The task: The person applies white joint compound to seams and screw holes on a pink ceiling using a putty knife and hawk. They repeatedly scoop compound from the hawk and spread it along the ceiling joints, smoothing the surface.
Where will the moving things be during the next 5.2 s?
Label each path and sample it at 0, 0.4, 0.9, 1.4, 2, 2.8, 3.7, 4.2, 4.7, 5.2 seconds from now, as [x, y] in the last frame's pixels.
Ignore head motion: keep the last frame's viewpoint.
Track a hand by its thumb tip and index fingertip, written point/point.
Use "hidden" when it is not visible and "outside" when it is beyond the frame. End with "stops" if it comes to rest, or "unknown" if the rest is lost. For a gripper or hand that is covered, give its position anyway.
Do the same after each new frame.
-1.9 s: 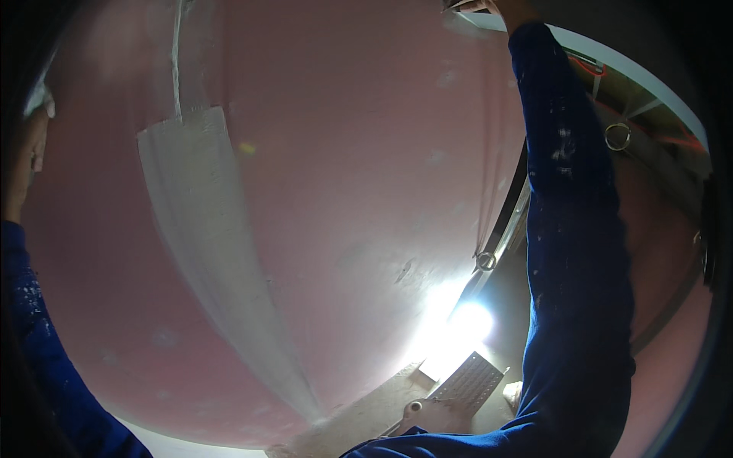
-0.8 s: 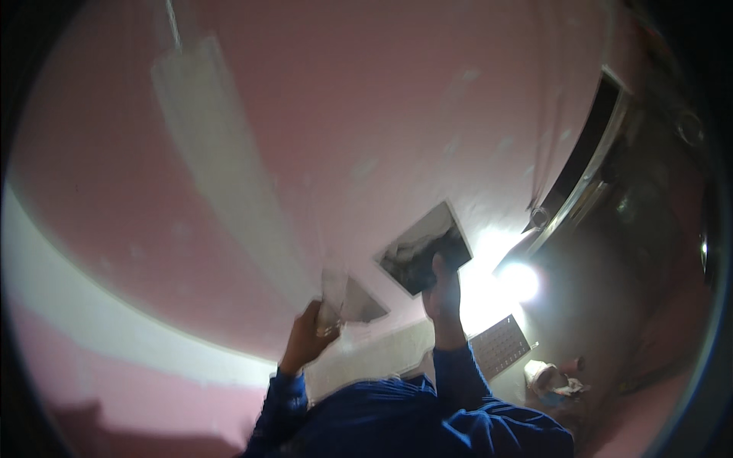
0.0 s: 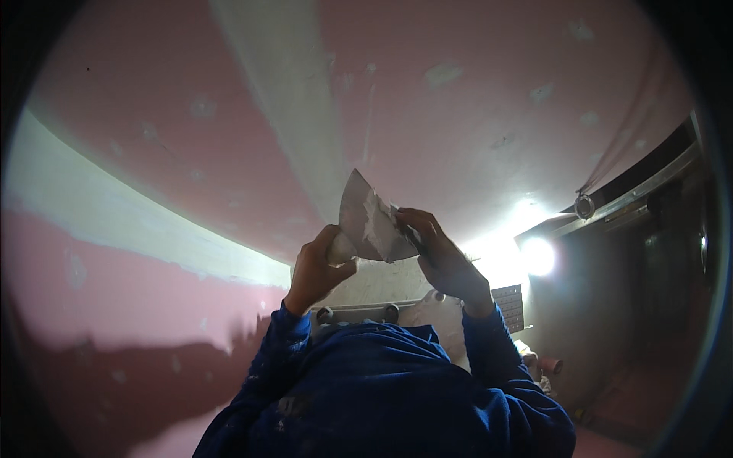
putty knife with wide metal blade: [364, 226] [345, 226] [312, 217] [306, 219] [295, 222] [163, 195] [138, 204] [145, 201] stops
dark rectangular scraper blade: [407, 229] [418, 208] [393, 234] [370, 213] [359, 192] [377, 216] hidden hidden hidden hidden
left hand: [355, 260]/[344, 235] [340, 261]/[329, 237] [320, 253]/[305, 240] [315, 258]/[300, 243] [301, 261]/[285, 244] [168, 234]/[150, 223] [137, 240]/[122, 226] stops
right hand: [424, 252]/[400, 215] [419, 223]/[412, 210] [387, 238]/[386, 231] [381, 231]/[348, 229] [374, 217]/[338, 226] [381, 205]/[370, 194] unknown

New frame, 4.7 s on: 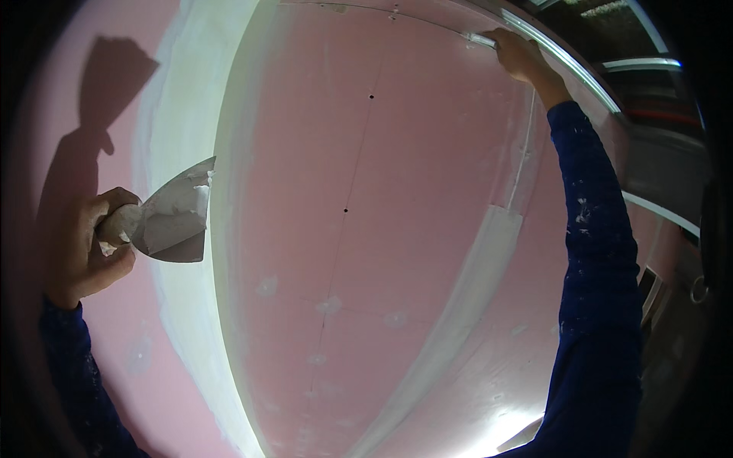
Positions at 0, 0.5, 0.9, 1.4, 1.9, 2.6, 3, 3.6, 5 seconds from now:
putty knife with wide metal blade: [172, 219] [170, 221] [176, 228] [171, 232] [168, 237] [168, 239] [163, 244] [166, 248] [199, 236]
dark rectangular scraper blade: [484, 40] [508, 47] [508, 54] [540, 61] [531, 64] [520, 67] [522, 63] [553, 85] [254, 283]
left hand: [118, 253]/[127, 209] [111, 248]/[124, 208] [124, 251]/[124, 210] [132, 257]/[132, 216] [137, 262]/[135, 220] [110, 272]/[114, 224] [107, 276]/[110, 230] [110, 274]/[118, 229] [161, 268]/[151, 235]
right hand: [499, 47]/[484, 32] [516, 56]/[503, 38] [520, 59]/[500, 42] [536, 72]/[528, 56] [536, 75]/[522, 59] [515, 75]/[519, 65] [530, 79]/[519, 57] [547, 95]/[546, 79] [279, 279]/[223, 285]

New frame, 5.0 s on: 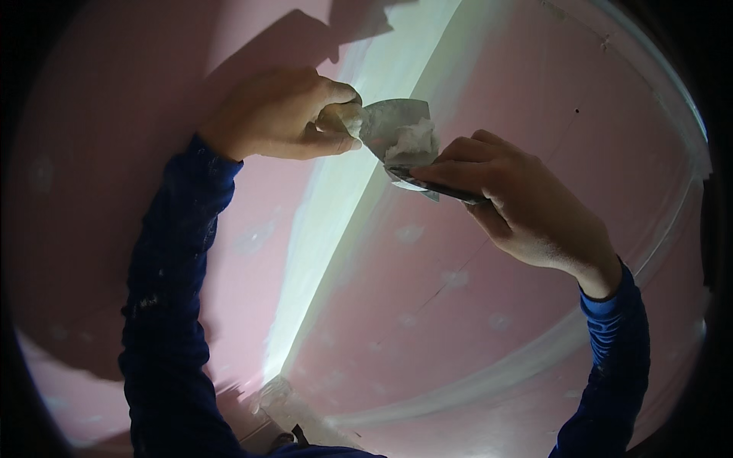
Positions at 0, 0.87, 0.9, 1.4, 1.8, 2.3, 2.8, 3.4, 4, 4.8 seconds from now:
putty knife with wide metal blade: [393, 133] [374, 145] [376, 144] [379, 144] [375, 143] [377, 143] [365, 141] [347, 133] [350, 134] [355, 133]
dark rectangular scraper blade: [441, 188] [637, 92] [636, 95] [636, 75] [654, 101] [672, 115] [673, 128] [673, 145] [684, 152] [696, 160]
left hand: [343, 143]/[342, 113] [304, 142]/[322, 110] [308, 139]/[327, 107] [317, 144]/[333, 110] [311, 142]/[331, 111] [308, 136]/[330, 101] [303, 142]/[320, 110] [288, 133]/[310, 98] [291, 139]/[313, 103] [291, 143]/[315, 109]
right hand: [460, 196]/[415, 174] [645, 106]/[635, 80] [644, 110]/[633, 83] [645, 83]/[638, 65] [662, 117]/[652, 92] [671, 119]/[670, 116] [593, 58]/[596, 53] [679, 161]/[674, 136] [651, 112]/[653, 104] [693, 174]/[691, 155]

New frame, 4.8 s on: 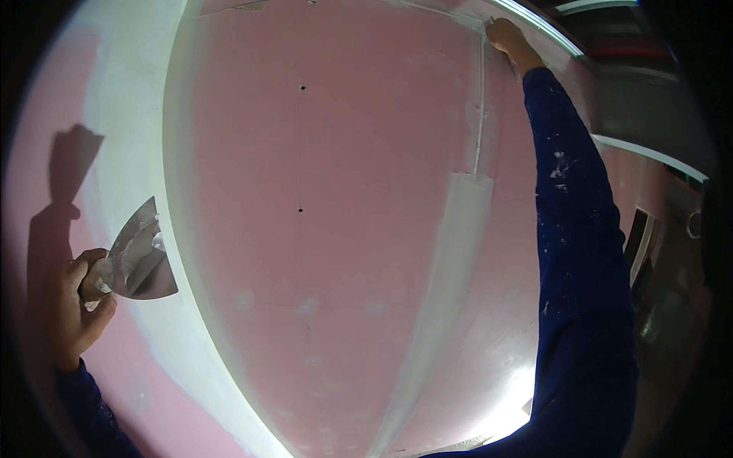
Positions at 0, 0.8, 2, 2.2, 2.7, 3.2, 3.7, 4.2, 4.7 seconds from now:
putty knife with wide metal blade: [136, 259] [134, 261] [130, 259] [126, 257] [168, 299] [330, 432] [361, 436] [375, 430] [391, 430]
dark rectangular scraper blade: [491, 23] hidden hidden hidden [364, 407] [388, 422] [402, 426] [437, 398] [438, 394]
left hand: [101, 305]/[97, 262] [94, 298]/[89, 254] [91, 295]/[85, 251] [92, 292]/[90, 251] [167, 351]/[149, 324] outside/[313, 442] outside/[344, 443] outside/[351, 437] outside/[360, 431]
right hand: [494, 37]/[483, 24] [430, 18]/[416, 5] [388, 11]/[394, 6] [334, 46]/[333, 41] [373, 394]/[360, 386] [396, 415]/[384, 407] [419, 437]/[397, 431] [453, 407]/[435, 412] [455, 410]/[440, 423]

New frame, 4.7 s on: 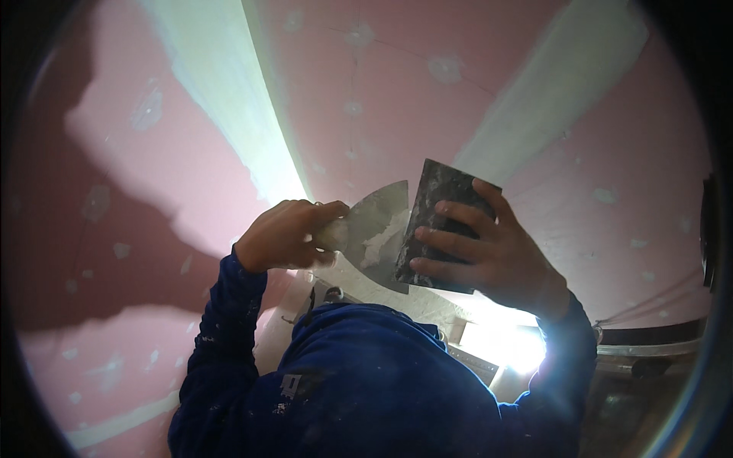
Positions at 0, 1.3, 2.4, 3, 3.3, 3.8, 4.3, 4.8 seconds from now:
putty knife with wide metal blade: [374, 235] [355, 228] [343, 213] [353, 190] [352, 184] [199, 48] [194, 38] [200, 40]
dark rectangular scraper blade: [448, 227] [393, 245] [441, 265] [449, 198] [437, 200] [455, 206] hidden hidden
left hand: [329, 256]/[341, 217] [334, 260]/[337, 227] [321, 242]/[323, 212] [317, 214]/[314, 183] [312, 207]/[313, 177] [166, 89]/[164, 61] [166, 97]/[167, 65] [167, 99]/[169, 57]
right hand: [453, 263]/[422, 265] [398, 270]/[389, 242] [457, 256]/[455, 237] [452, 231]/[414, 223] [442, 228]/[403, 224] [461, 188]/[449, 166] unknown

